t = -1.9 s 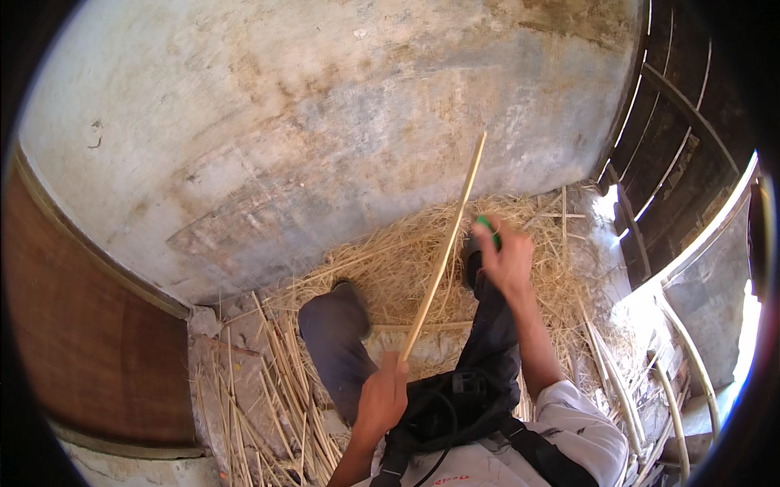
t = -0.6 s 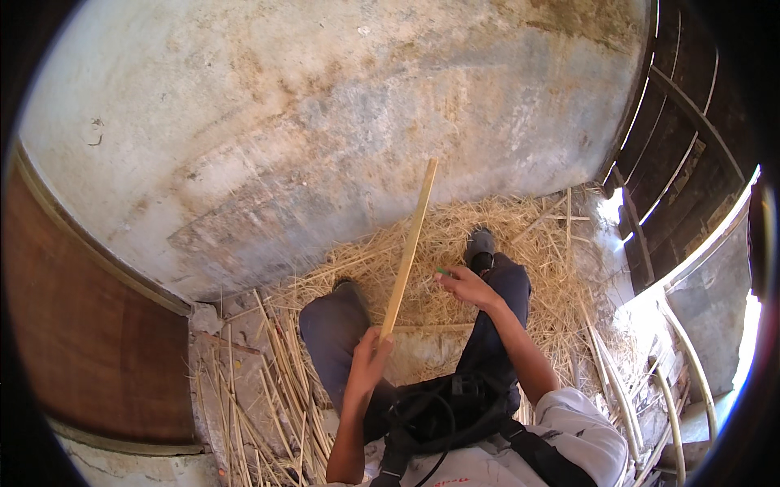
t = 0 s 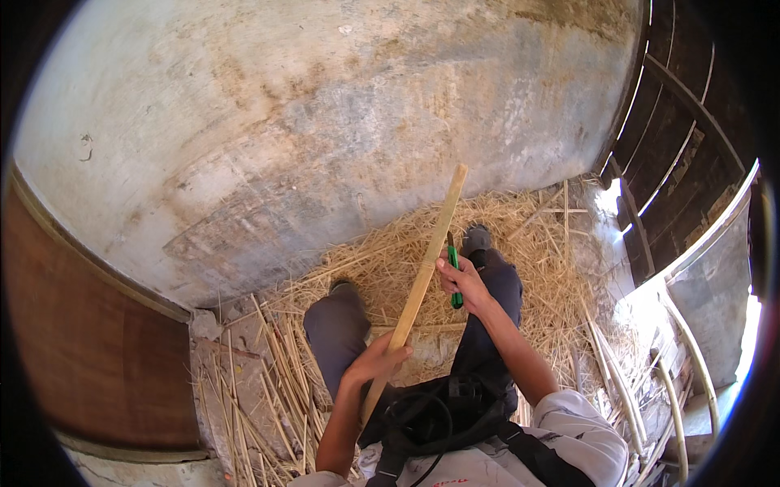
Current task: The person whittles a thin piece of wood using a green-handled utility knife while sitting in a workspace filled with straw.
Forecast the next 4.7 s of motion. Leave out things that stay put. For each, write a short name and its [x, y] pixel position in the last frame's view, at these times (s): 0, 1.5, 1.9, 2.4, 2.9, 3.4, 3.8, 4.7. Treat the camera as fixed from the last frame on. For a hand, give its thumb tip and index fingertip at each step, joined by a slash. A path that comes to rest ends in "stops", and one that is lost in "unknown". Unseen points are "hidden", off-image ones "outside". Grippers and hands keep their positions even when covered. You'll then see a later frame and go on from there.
thin flat wooden strip: [417, 293] [388, 295] [389, 294] [394, 299] [390, 303] [393, 306] [399, 303] [403, 313]
green-handled utility knife: [453, 268] [424, 260] [423, 259] [434, 239] [427, 244] [439, 236] [452, 224] [465, 222]
left hand: [410, 352]/[410, 343] [405, 283]/[402, 289] [403, 285]/[400, 290] [407, 297]/[405, 297] [406, 278]/[403, 288] [407, 291]/[406, 287] [410, 302]/[404, 310] [416, 315]/[403, 331]
right hand: [439, 261]/[434, 259] [411, 264]/[415, 253] [409, 264]/[415, 253] [420, 241]/[429, 237] [417, 246]/[421, 240] [427, 235]/[433, 230] [442, 223]/[451, 220] [458, 219]/[468, 220]

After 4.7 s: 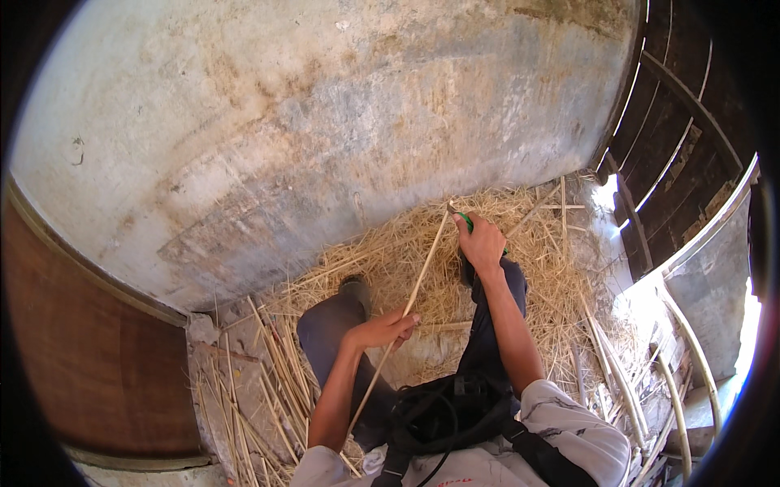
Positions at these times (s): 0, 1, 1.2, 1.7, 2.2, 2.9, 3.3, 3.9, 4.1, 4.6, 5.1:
thin flat wooden strip: [405, 314] [400, 315] [400, 315] [404, 315] [407, 317] [394, 318] [391, 314] [381, 316] [381, 317] [385, 315] [392, 315]
green-handled utility knife: [466, 220] [458, 219] [457, 220] [452, 228] [464, 220] [462, 227] [434, 251] [414, 282] [414, 281] [420, 263] [438, 235]
left hand: [418, 315]/[406, 332] [407, 294]/[405, 316] [405, 292]/[404, 316] [415, 303]/[409, 316] [418, 318]/[416, 318] [406, 296]/[405, 307] [417, 314]/[410, 295] [401, 297]/[403, 288] [402, 296]/[404, 291] [402, 303]/[399, 306] [409, 315]/[397, 319]
right hand: [459, 217]/[468, 218] [451, 219]/[454, 206] [450, 221]/[453, 205] [442, 227]/[451, 200] [452, 219]/[454, 205] [446, 222]/[454, 201] [417, 252]/[420, 228] [403, 288]/[411, 281] [403, 288]/[411, 280] [407, 268]/[417, 262] [427, 234]/[435, 234]

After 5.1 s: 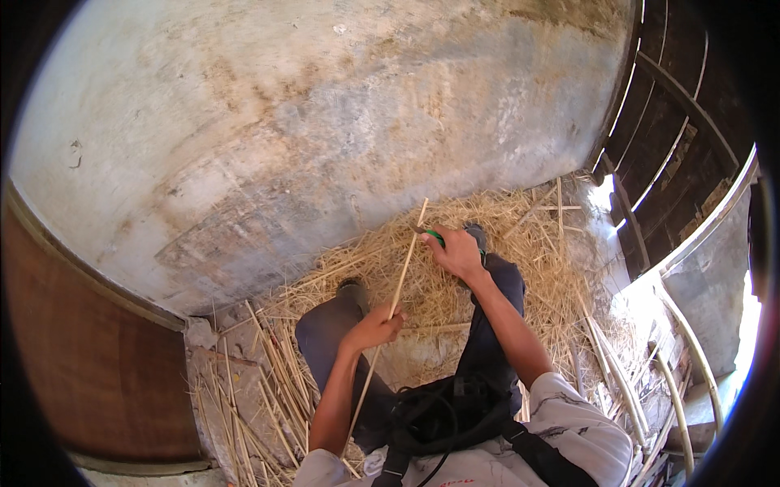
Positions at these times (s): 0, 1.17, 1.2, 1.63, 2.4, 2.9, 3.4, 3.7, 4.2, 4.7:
green-handled utility knife: [436, 236] [413, 278] [413, 274] [418, 267] [438, 236] [412, 279] [413, 274] [419, 260] [440, 237] [411, 285]
left hand: [408, 317]/[396, 320] [395, 300]/[396, 294] [395, 299]/[395, 292] [399, 303]/[399, 301] [408, 317]/[398, 322] [393, 302]/[394, 298] [394, 303]/[394, 299] [397, 305]/[390, 305] [400, 312]/[392, 314] [394, 308]/[397, 304]
right hand: [425, 236]/[433, 236] [402, 281]/[409, 274] [402, 280]/[410, 272] [408, 267]/[413, 260] [429, 236]/[436, 238] [401, 286]/[406, 278] [401, 280]/[408, 271] [405, 266]/[413, 261] [430, 236]/[436, 236] [400, 293]/[404, 283]

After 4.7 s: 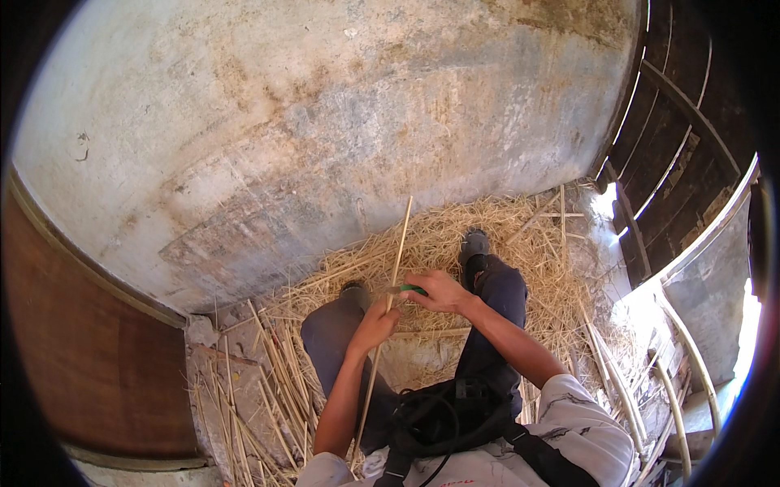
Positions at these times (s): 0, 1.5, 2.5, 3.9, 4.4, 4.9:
green-handled utility knife: [414, 289] [415, 289] [444, 239] [435, 249] [414, 291] [424, 263]
left hand: [397, 310]/[401, 306] [402, 317]/[400, 314] [405, 330]/[408, 329] [403, 318]/[402, 321] [395, 307]/[394, 297] [395, 309]/[390, 306]
right hand: [404, 296]/[408, 286] [405, 297]/[407, 286] [434, 240]/[435, 237] [425, 249]/[429, 247] [404, 297]/[406, 290] [413, 268]/[416, 264]

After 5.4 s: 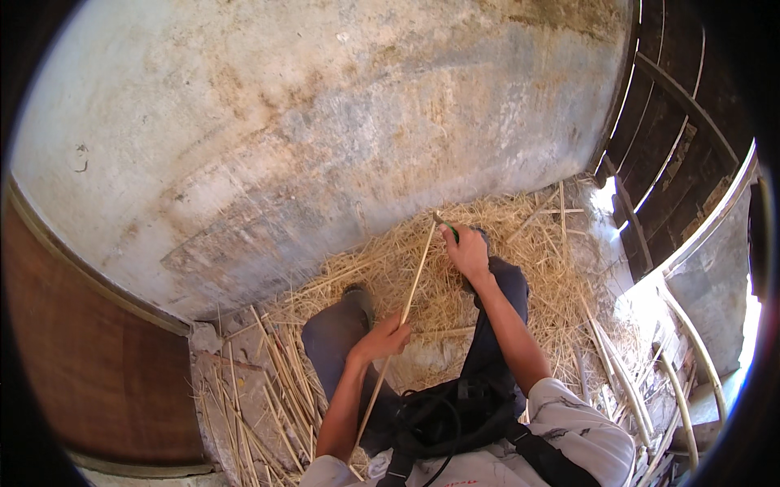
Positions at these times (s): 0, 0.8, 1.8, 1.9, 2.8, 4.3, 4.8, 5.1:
green-handled utility knife: [451, 230] [414, 294] [451, 233] [446, 234] [421, 276] [442, 244] [444, 244] [452, 238]
left hand: [408, 327]/[407, 328] [395, 311]/[399, 316] [409, 332]/[412, 338] [406, 332]/[410, 335] [398, 322]/[403, 327] [407, 330]/[406, 337] [411, 332]/[407, 340] [414, 333]/[409, 343]
right hand: [442, 230]/[447, 231] [404, 301]/[406, 293] [442, 228]/[447, 232] [438, 231]/[441, 233] [409, 281]/[413, 273] [431, 244]/[435, 239] [432, 243]/[438, 244] [442, 234]/[449, 238]

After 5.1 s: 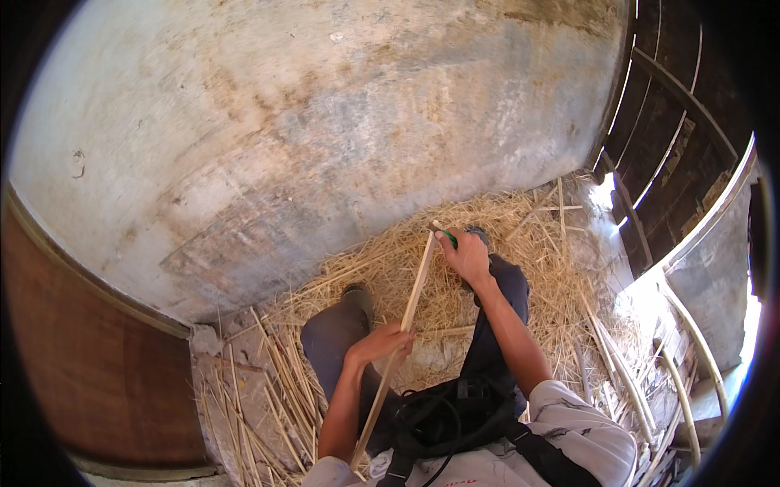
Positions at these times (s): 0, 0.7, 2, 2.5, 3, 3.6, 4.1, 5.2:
thin flat wooden strip: [402, 337] [392, 329] [398, 336] [388, 329] [381, 328] [395, 327] stops
green-handled utility knife: [450, 237] [421, 282] [440, 248] [424, 262] [413, 289] [438, 240] [439, 243] [444, 237]
left hand: [413, 333]/[408, 343] [399, 313]/[400, 316] [406, 335]/[408, 328] [398, 318]/[400, 321] [404, 308]/[401, 308] [415, 329]/[402, 333] [416, 329]/[406, 335] [413, 324]/[402, 341]
right hand: [439, 233]/[447, 237] [409, 288]/[416, 286] [427, 244]/[428, 247] [415, 266]/[422, 264] [403, 296]/[407, 287] [429, 243]/[434, 241] [427, 243]/[430, 241] [434, 238]/[440, 233]

